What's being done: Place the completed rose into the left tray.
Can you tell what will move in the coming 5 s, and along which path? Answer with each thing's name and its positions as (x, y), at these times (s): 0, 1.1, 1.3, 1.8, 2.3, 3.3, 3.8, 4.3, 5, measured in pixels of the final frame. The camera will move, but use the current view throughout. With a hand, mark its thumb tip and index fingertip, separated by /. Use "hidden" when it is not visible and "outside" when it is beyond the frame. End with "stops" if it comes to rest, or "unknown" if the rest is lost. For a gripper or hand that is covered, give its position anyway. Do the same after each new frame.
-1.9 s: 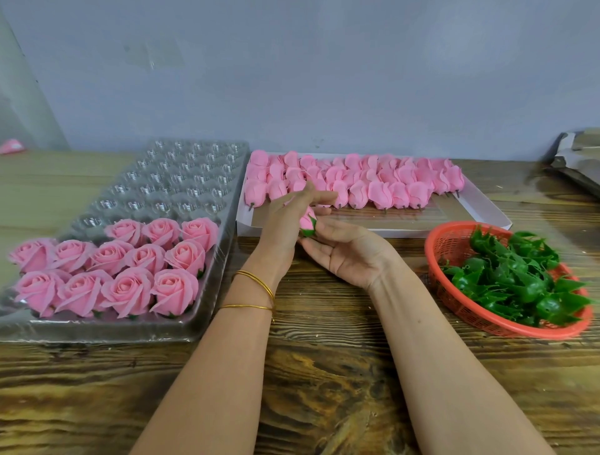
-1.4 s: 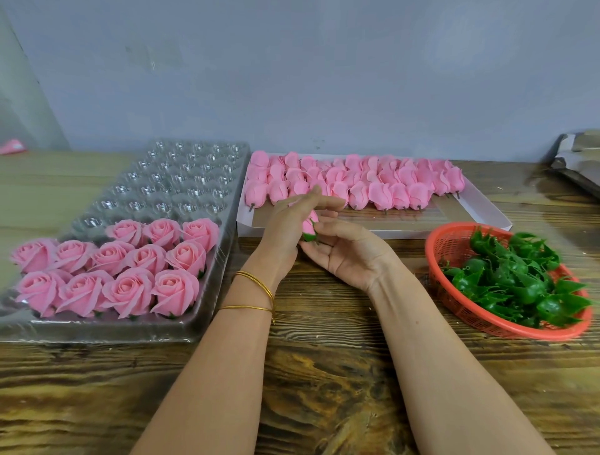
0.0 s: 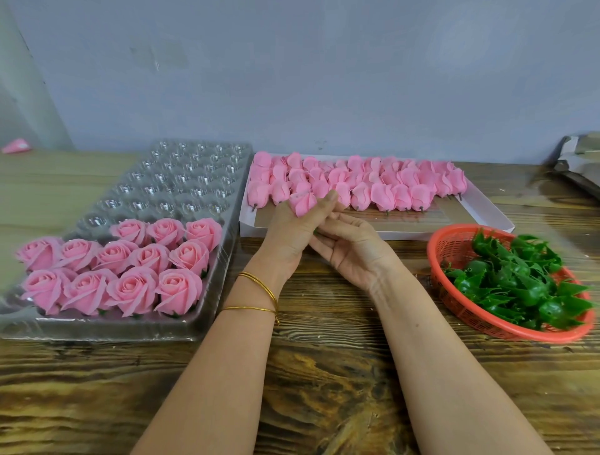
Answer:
pink rose with green leaf base: (304, 205) (328, 225) (330, 229) (324, 229) (326, 218) (343, 236) (337, 238) (340, 228) (337, 232)
left hand: (339, 195)/(343, 211) (346, 227)/(344, 234) (338, 233)/(344, 235) (329, 226)/(336, 235) (330, 213)/(335, 228) (363, 271)/(346, 254) (358, 270)/(345, 261) (354, 269)/(349, 252) (352, 258)/(357, 248)
right hand: (317, 221)/(308, 212) (332, 192)/(321, 204) (328, 195)/(316, 215) (321, 200)/(324, 235) (306, 205)/(302, 214) (341, 190)/(322, 210) (318, 213)/(308, 222) (310, 231)/(302, 225) (337, 194)/(321, 204)

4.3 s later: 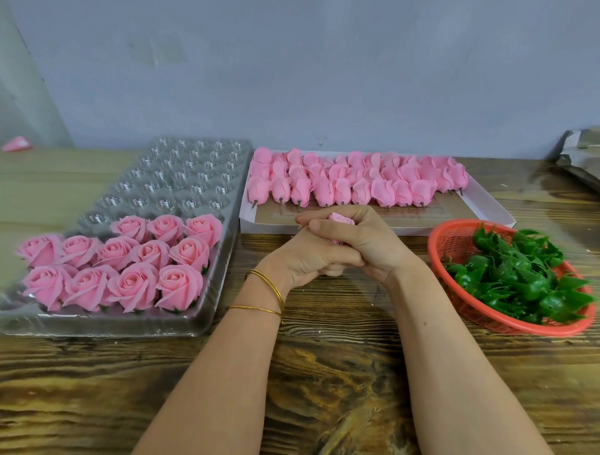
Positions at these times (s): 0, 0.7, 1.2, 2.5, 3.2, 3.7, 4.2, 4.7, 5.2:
pink rose with green leaf base: (340, 223) (338, 227) (330, 227) (340, 229) (334, 226) (327, 229) (330, 215) (330, 214) (323, 217)
left hand: (355, 264)/(349, 247) (352, 253)/(357, 244) (353, 238)/(353, 231) (353, 252)/(355, 236) (351, 243)/(350, 232) (332, 230)/(338, 234) (330, 213)/(339, 223) (337, 217)/(346, 224) (338, 216)/(346, 219)
right hand: (310, 226)/(302, 220) (337, 189)/(321, 200) (323, 191)/(300, 206) (332, 194)/(305, 211) (347, 194)/(331, 206) (318, 203)/(317, 232) (300, 205)/(297, 205) (303, 208)/(304, 201) (323, 189)/(304, 201)

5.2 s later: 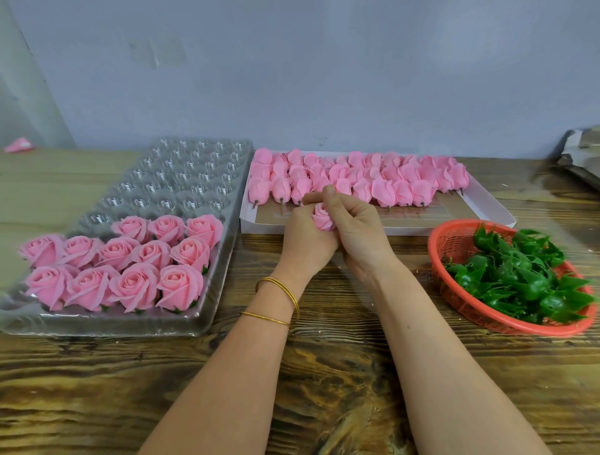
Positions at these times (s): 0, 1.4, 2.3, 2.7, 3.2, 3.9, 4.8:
pink rose with green leaf base: (323, 218) (322, 224) (323, 216) (317, 215) (332, 222) (325, 218) (334, 225)
left hand: (338, 216)/(346, 219) (329, 218)/(340, 216) (323, 213)/(330, 223) (315, 211)/(325, 227) (358, 245)/(349, 235) (352, 244)/(344, 234) (355, 251)/(347, 240)
right hand: (323, 189)/(304, 202) (312, 203)/(311, 204) (301, 206)/(300, 199) (299, 209)/(304, 226) (333, 195)/(322, 197) (324, 213)/(308, 201) (333, 197)/(323, 200)

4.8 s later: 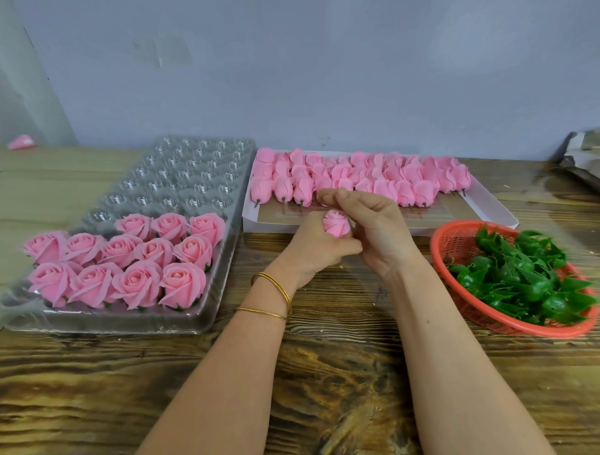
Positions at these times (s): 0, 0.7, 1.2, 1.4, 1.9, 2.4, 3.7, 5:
pink rose with green leaf base: (337, 224) (337, 231) (343, 224) (336, 225) (331, 225) (327, 225) (329, 222) (321, 216)
left hand: (357, 250)/(350, 240) (357, 262)/(349, 250) (357, 262)/(356, 246) (353, 254)/(358, 239) (339, 229)/(345, 231) (332, 220)/(335, 231) (341, 235)/(351, 230) (341, 222)/(345, 218)
right hand: (336, 196)/(325, 199) (322, 209)/(309, 220) (318, 232)/(306, 222) (325, 206)/(313, 208) (326, 192)/(323, 221) (319, 204)/(315, 226) (341, 193)/(329, 196) (328, 190)/(303, 200)

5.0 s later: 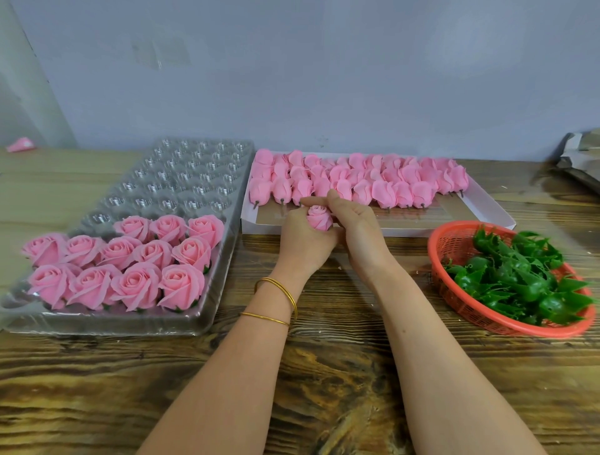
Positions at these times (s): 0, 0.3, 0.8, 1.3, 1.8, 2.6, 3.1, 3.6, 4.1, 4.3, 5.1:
pink rose with green leaf base: (320, 218) (317, 217) (318, 217) (322, 223) (328, 219) (300, 208) (300, 206) (304, 204) (310, 207) (311, 206) (311, 214)
left hand: (339, 223)/(343, 220) (335, 220)/(342, 217) (332, 228)/(339, 222) (334, 224)/(340, 232) (329, 212)/(336, 221) (328, 215)/(326, 214) (335, 205)/(319, 208) (340, 204)/(326, 215) (340, 206)/(331, 201) (342, 202)/(331, 175) (329, 203)/(323, 183)
right hand: (326, 192)/(302, 201) (323, 199)/(299, 199) (321, 209)/(303, 200) (315, 193)/(306, 218) (301, 213)/(297, 204) (326, 210)/(311, 203) (315, 229)/(300, 210) (314, 226)/(296, 212) (317, 230)/(302, 208) (317, 229)/(303, 214) (323, 231)/(311, 213)

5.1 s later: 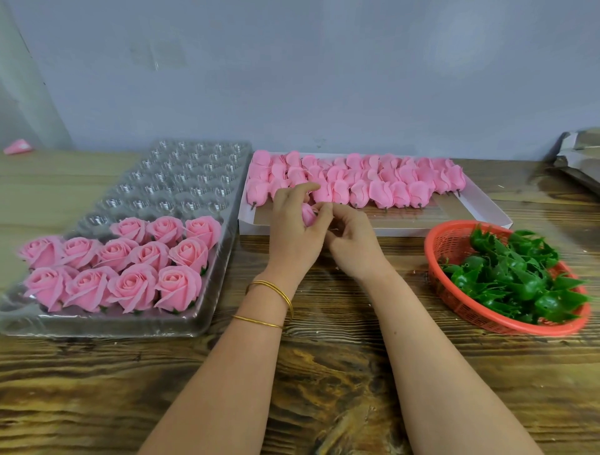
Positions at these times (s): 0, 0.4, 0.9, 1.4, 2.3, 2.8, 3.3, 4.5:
pink rose with green leaf base: (308, 215) (310, 218) (311, 220) (310, 219) (299, 205) (188, 133) (87, 203) (104, 227)
left hand: (326, 203)/(320, 184) (319, 208)/(322, 200) (322, 216)/(318, 202) (319, 214)/(318, 205) (305, 196)/(307, 198) (213, 129)/(221, 133) (95, 214)/(92, 214) (102, 233)/(105, 229)
right hand: (320, 231)/(308, 213) (324, 235)/(305, 212) (323, 237)/(319, 207) (322, 235)/(324, 207) (311, 233)/(322, 204) (311, 230)/(320, 209) (312, 229)/(315, 211) (311, 230)/(312, 217)

